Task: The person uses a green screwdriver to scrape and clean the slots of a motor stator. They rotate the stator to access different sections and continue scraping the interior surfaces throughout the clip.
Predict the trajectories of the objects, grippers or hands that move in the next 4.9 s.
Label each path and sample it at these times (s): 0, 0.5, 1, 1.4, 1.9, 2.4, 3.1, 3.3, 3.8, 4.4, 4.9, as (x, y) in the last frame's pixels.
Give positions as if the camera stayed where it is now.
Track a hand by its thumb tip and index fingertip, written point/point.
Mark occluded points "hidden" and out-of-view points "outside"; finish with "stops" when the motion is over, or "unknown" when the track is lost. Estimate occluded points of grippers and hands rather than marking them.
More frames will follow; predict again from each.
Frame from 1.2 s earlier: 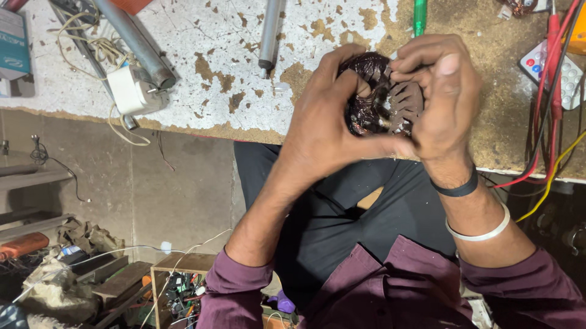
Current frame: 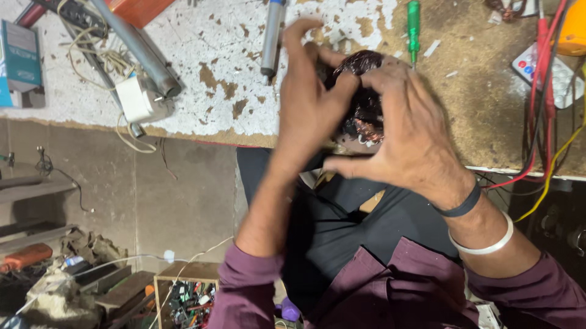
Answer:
round motor stator with copper windings: (374, 102) (362, 94) (369, 100) (377, 110) (379, 109) (384, 108) (383, 117) stops
left hand: (354, 72)/(352, 56) (375, 50)/(355, 58) (361, 47)/(339, 67) (345, 69)/(338, 67) (357, 75)/(356, 65) (361, 83)/(359, 75) (362, 84)/(363, 77) (362, 80)/(367, 73) (376, 88)/(370, 65) (361, 79)/(370, 66) (359, 75)/(371, 67)
right hand: (331, 159)/(369, 73) (326, 136)/(364, 90) (328, 140)/(355, 101) (339, 147)/(361, 120) (344, 145)/(367, 121) (336, 155)/(368, 133) (399, 127)/(393, 106) (388, 96)/(383, 93) (403, 87)/(405, 77) (361, 168)/(382, 120) (393, 119)/(407, 85)

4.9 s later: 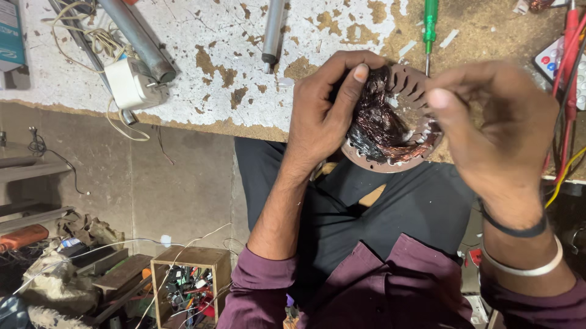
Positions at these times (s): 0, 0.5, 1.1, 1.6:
round motor stator with copper windings: (391, 117) (381, 113) stops
left hand: (366, 72)/(379, 63) (367, 81)/(379, 77) (370, 96)/(387, 75) (385, 85)/(399, 64)
right hand: (400, 120)/(417, 85) (387, 81)/(419, 44) (389, 85)/(415, 52) (393, 89)/(421, 57)

